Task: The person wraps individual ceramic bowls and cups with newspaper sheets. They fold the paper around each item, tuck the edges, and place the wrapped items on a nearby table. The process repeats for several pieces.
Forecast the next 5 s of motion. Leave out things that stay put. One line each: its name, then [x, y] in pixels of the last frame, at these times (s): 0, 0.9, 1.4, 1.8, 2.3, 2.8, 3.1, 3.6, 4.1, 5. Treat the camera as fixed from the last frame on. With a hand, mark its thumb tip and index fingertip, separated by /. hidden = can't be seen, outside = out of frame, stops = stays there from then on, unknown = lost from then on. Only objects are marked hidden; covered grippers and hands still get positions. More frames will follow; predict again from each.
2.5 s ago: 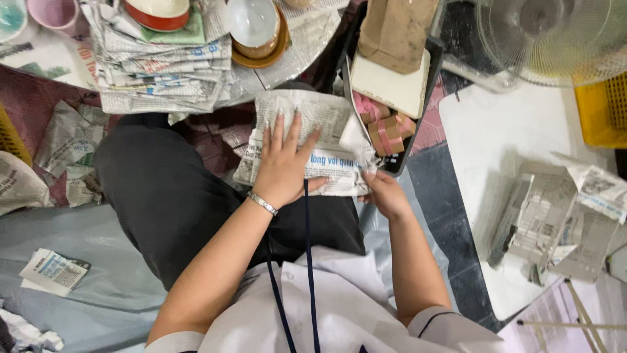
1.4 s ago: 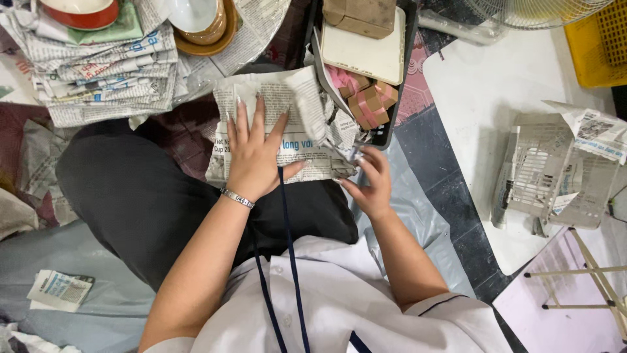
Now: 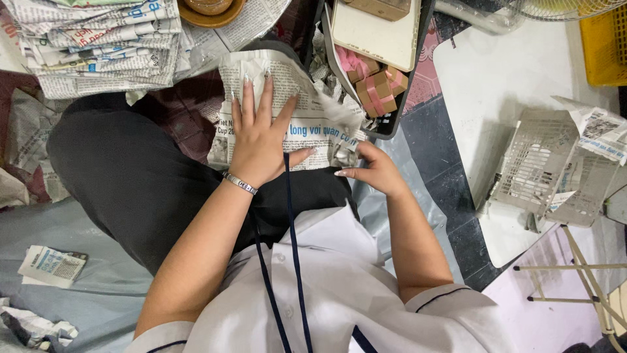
newspaper sheet with blue headline: [289, 113] [293, 112] [294, 113] [295, 113] [286, 113] [283, 118] [277, 117] [277, 109] [276, 104] [295, 119]
left hand: [311, 154]/[295, 96] [313, 153]/[297, 97] [314, 154]/[297, 98] [315, 154]/[295, 99] [306, 157]/[294, 103] [306, 162]/[288, 109] [299, 187]/[298, 154] [235, 220]/[225, 181] [315, 172]/[304, 133] [289, 189]/[296, 152]
right hand: [344, 174]/[344, 149] [370, 157]/[368, 156] [359, 149]/[356, 147] [371, 152]/[366, 149] [299, 215]/[300, 199] [307, 128]/[314, 92] [314, 115]/[321, 92] [315, 109]/[321, 96] [317, 112]/[322, 101] [345, 97]/[342, 84]

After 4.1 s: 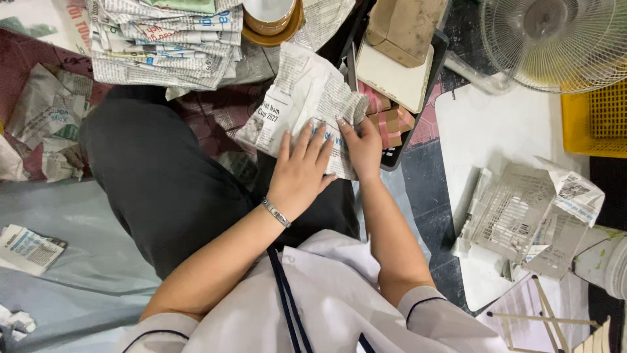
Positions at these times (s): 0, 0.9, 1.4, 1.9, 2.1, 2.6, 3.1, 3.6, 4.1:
newspaper sheet with blue headline: [306, 110] [319, 127] [318, 145] [317, 142] [316, 138] [318, 149] [314, 154] [316, 153] [312, 149]
left hand: [334, 177]/[331, 140] [309, 190]/[321, 156] [328, 181]/[336, 145] [323, 190]/[333, 144] [324, 195]/[335, 145] [284, 177]/[303, 156] [281, 185]/[310, 178] [287, 172]/[284, 176] [277, 148]/[281, 149]
right hand: [341, 123]/[346, 114] [364, 115]/[363, 102] [360, 178]/[358, 175] [365, 180]/[374, 164] [362, 178]/[356, 162] [358, 178]/[357, 164] [356, 180]/[358, 168] [356, 177]/[355, 159] [359, 156]/[355, 155]

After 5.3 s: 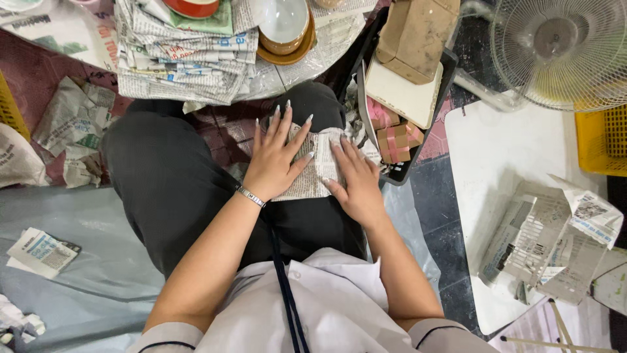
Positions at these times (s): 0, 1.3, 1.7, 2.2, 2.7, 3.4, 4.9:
newspaper sheet with blue headline: [318, 165] [321, 173] [323, 187] [320, 187] [320, 184] [319, 179] [312, 198]
left hand: [311, 157]/[309, 122] [310, 205]/[331, 194] [302, 228]/[317, 223] [294, 225]/[307, 208] [301, 202]/[293, 210] [294, 188]/[284, 199] [301, 192]/[307, 185]
right hand: [329, 183]/[339, 145] [344, 224]/[357, 176] [368, 193]/[340, 189] [347, 203]/[333, 194] [331, 184]/[337, 177] [328, 166]/[354, 166] [314, 205]/[312, 173]

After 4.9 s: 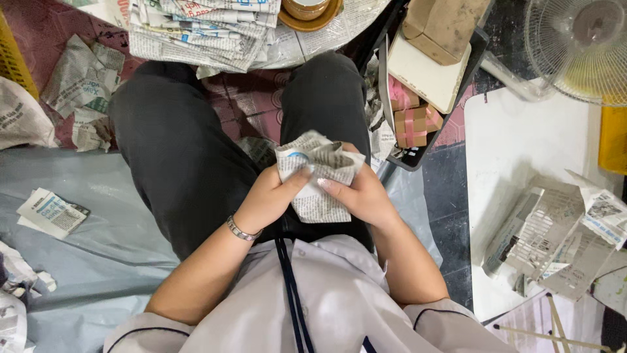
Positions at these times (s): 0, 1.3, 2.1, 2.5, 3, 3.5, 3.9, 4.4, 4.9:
newspaper sheet with blue headline: [319, 178] [335, 154] [273, 131] [288, 126] [274, 135] [125, 51] outside outside outside
left hand: [308, 171]/[315, 165] [311, 186]/[311, 187] [246, 141]/[261, 140] [255, 166]/[272, 184] [270, 152]/[269, 137] [174, 72]/[172, 70] [190, 0]/outside outside/[205, 21] [182, 6]/outside
right hand: [321, 185]/[321, 152] [351, 147]/[348, 132] [313, 206]/[312, 146] [323, 160]/[313, 165] [311, 157]/[307, 158] [262, 49]/[258, 16] [247, 18]/[248, 4] outside outside

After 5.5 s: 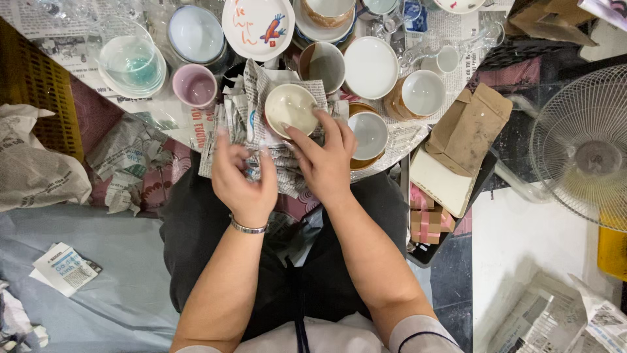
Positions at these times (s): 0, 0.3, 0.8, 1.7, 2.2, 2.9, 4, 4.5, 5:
red bowl with cream interior: [291, 111] [287, 114] [286, 118] [286, 133] stops
crumpled newspaper wrapper: hidden hidden hidden outside outside outside [328, 222] [297, 214] [292, 215]
left hand: [265, 148]/[223, 124] [293, 143]/[283, 117] [286, 147]/[277, 120] [340, 219]/[339, 205] [388, 226]/[393, 221] [387, 208]/[392, 200] [311, 221]/[314, 203] [276, 216]/[281, 194] [259, 218]/[281, 196]
right hand: [295, 149]/[291, 130] [293, 152]/[288, 128] [287, 157]/[286, 127] [344, 183]/[351, 157] outside outside [338, 203]/[326, 193] [308, 235]/[315, 211] [292, 258]/[306, 224]

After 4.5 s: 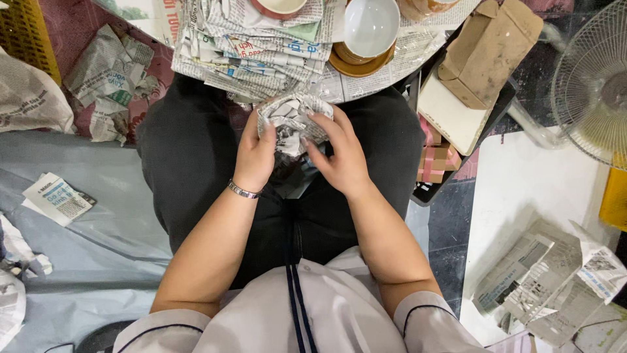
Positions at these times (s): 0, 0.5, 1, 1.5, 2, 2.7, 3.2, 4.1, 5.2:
crumpled newspaper wrapper: [294, 123] [288, 123] [290, 123] [300, 134] [307, 129] [321, 140] [315, 138] [320, 143] [359, 163]
small white ceramic dish: hidden hidden hidden hidden hidden hidden hidden [380, 135] outside
left hand: [270, 121]/[276, 101] [251, 123]/[276, 105] [248, 131]/[280, 101] [273, 150]/[291, 102] [266, 133]/[291, 110] [294, 132]/[308, 116] [294, 126]/[312, 126] [290, 134]/[303, 137] [332, 153]/[339, 156]
right hand: [305, 145]/[313, 113] [286, 165]/[303, 129] [276, 204]/[268, 170] [336, 121]/[345, 93] [353, 115]/[395, 86] [343, 120]/[360, 111] [321, 128]/[329, 113] [405, 126]/[406, 123] outside

